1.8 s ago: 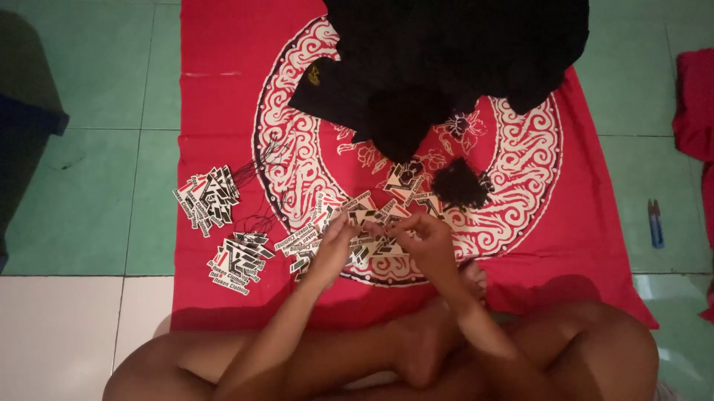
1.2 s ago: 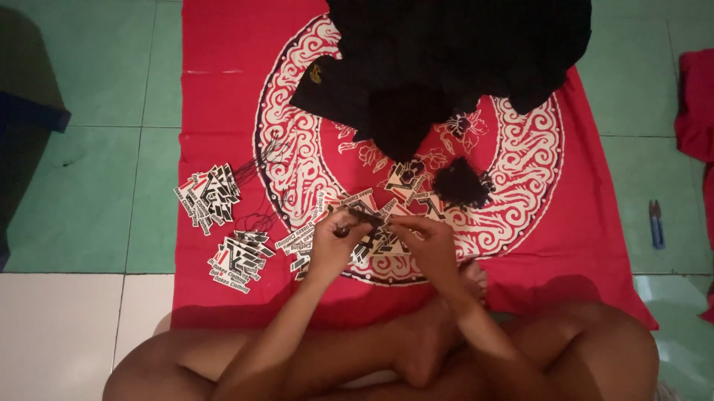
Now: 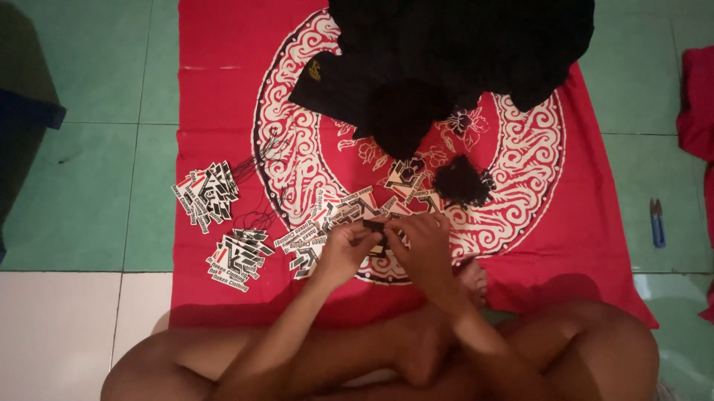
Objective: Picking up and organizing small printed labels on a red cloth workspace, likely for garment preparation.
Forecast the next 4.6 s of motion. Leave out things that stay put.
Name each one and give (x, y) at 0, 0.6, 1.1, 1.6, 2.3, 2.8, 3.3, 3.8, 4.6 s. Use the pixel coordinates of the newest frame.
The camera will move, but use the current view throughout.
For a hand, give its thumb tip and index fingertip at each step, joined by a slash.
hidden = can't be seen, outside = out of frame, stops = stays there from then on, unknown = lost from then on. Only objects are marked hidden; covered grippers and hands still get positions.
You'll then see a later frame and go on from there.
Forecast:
printed hang tag: (373, 227) (376, 228) (378, 238) (377, 230) (368, 231) (349, 228) (343, 233) (339, 225) (361, 225)
left hand: (387, 233)/(392, 234) (389, 240)/(395, 227) (383, 252)/(393, 235) (382, 240)/(391, 214) (380, 238)/(379, 229) (371, 232)/(360, 220) (370, 228)/(373, 228) (356, 219)/(357, 217) (375, 238)/(364, 223)
right hand: (387, 231)/(388, 226) (388, 229)/(389, 225) (391, 232)/(392, 227) (388, 227)/(389, 222) (384, 228)/(384, 226) (397, 220)/(398, 215) (380, 234)/(377, 226) (439, 207)/(434, 219) (389, 231)/(391, 227)

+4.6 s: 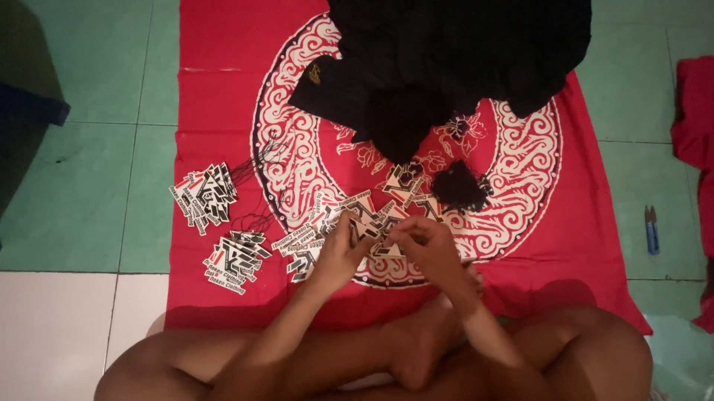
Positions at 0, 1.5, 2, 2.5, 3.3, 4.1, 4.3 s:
printed hang tag: (359, 228) (372, 237) (376, 233) (371, 246) (266, 326) (233, 250) (235, 246)
left hand: (373, 242)/(362, 227) (381, 248)/(382, 232) (377, 247)/(383, 225) (373, 255)/(378, 246) (281, 325)/(284, 306) (227, 256)/(227, 250) (227, 254)/(225, 247)
right hand: (387, 235)/(389, 230) (389, 233)/(392, 230) (383, 235)/(394, 228) (391, 257)/(388, 247) (316, 273)/(316, 267) (291, 207)/(294, 199) (282, 206)/(283, 198)

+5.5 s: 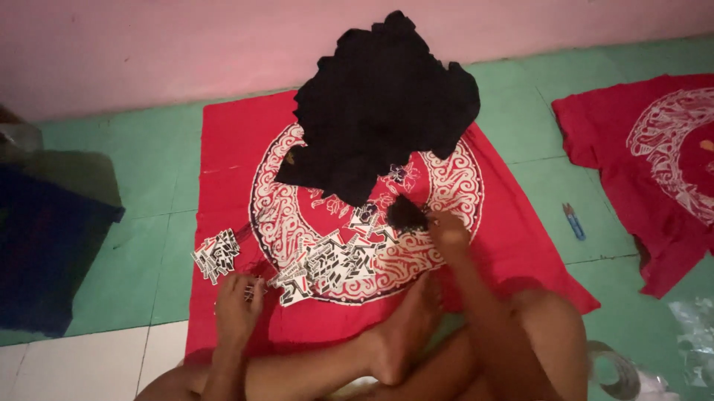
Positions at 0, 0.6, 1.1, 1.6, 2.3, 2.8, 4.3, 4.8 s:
printed hang tag: hidden (339, 248) (336, 245) (320, 268) (323, 261) (327, 265) (331, 255) (334, 262)
left hand: (260, 284)/(257, 283) (345, 261)/(336, 242) (335, 251)/(337, 244) (316, 274)/(317, 271) (312, 274)/(311, 262) (316, 276)/(316, 263) (331, 266)/(330, 253) (339, 271)/(336, 263)
right hand: (433, 223)/(429, 214) (430, 220)/(430, 216) (433, 208)/(429, 202) (427, 201)/(432, 186) (379, 243)/(376, 231) (344, 275)/(342, 264) (334, 253)/(335, 253) (339, 258)/(342, 257)

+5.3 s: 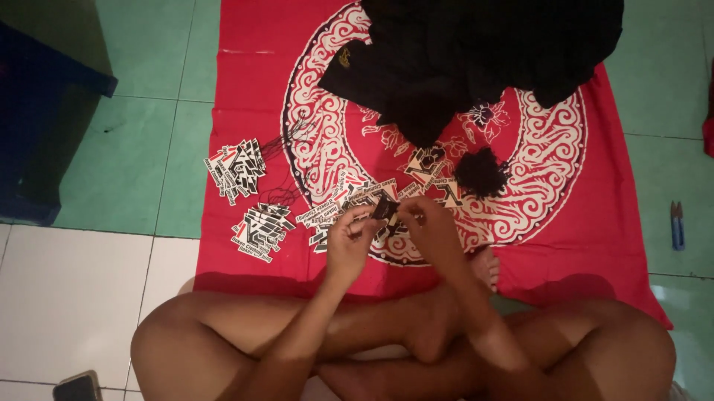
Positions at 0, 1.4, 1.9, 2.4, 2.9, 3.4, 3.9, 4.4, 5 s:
printed hang tag: (384, 208) (359, 224) (356, 225) (346, 219) (363, 214) (366, 223) (377, 225) (381, 224) (355, 251)
left hand: (376, 222)/(375, 207) (377, 219)/(381, 221) (371, 219)/(378, 220) (360, 214)/(367, 213) (368, 225)/(366, 205) (380, 227)/(381, 219) (386, 232)/(384, 236) (386, 237)/(387, 222) (350, 257)/(361, 249)
right hand: (396, 214)/(400, 211) (385, 219)/(384, 215) (387, 223)/(384, 216) (446, 191)/(445, 203) (400, 214)/(395, 202) (388, 222)/(388, 217) (391, 225)/(394, 227) (392, 224)/(392, 209) (385, 239)/(389, 227)

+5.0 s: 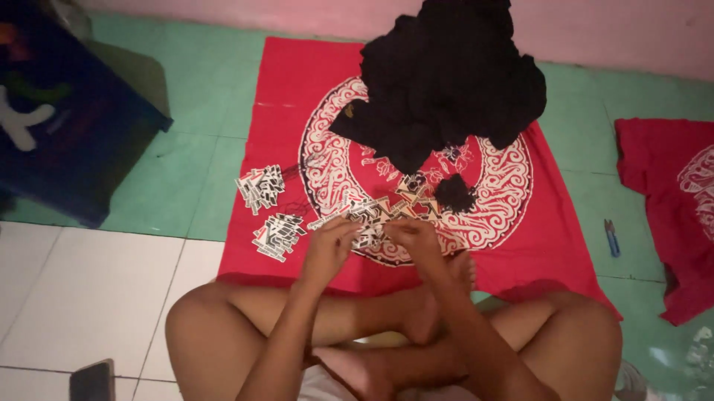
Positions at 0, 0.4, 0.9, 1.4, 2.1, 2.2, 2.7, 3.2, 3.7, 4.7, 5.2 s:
printed hang tag: (359, 233) (294, 228) (279, 231) (282, 231) (279, 236) stops
printed hang tag: hidden hidden hidden hidden hidden hidden (410, 188) (419, 185) (376, 210) (361, 236) (367, 236)
left hand: (356, 235)/(365, 228) (284, 231)/(289, 222) (259, 232)/(263, 233) (265, 225)/(266, 221) (389, 233)/(390, 232) (411, 229)/(412, 230) (424, 217)/(425, 200) (423, 191)/(421, 187) (374, 210)/(373, 209) (358, 239)/(362, 236) (370, 244)/(372, 237)
right hand: (382, 231)/(385, 223) (368, 207)/(371, 203) (316, 194)/(320, 194) (370, 205)/(373, 196) (467, 215)/(470, 206) (468, 216)/(470, 206) (471, 200)/(470, 196) (486, 173)/(491, 158) (456, 192)/(456, 185) (398, 248)/(394, 244) (387, 242)/(386, 237)

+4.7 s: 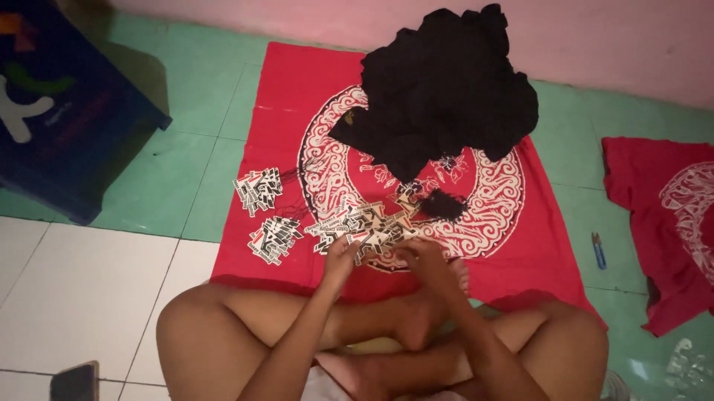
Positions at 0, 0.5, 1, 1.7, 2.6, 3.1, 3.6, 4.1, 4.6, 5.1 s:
left hand: (355, 242)/(360, 240) (368, 247)/(370, 240) (376, 248)/(375, 241) (376, 248)/(374, 237) (367, 244)/(368, 225) (383, 246)/(383, 243) (358, 234)/(359, 233) (361, 240)/(367, 232) (360, 240)/(360, 226) (374, 246)/(373, 237)
right hand: (395, 252)/(391, 248) (384, 246)/(383, 241) (385, 244)/(383, 241) (387, 242)/(385, 239) (388, 245)/(386, 237) (385, 252)/(385, 239) (412, 239)/(410, 239) (437, 220)/(439, 232) (382, 245)/(382, 231) (386, 247)/(386, 242)

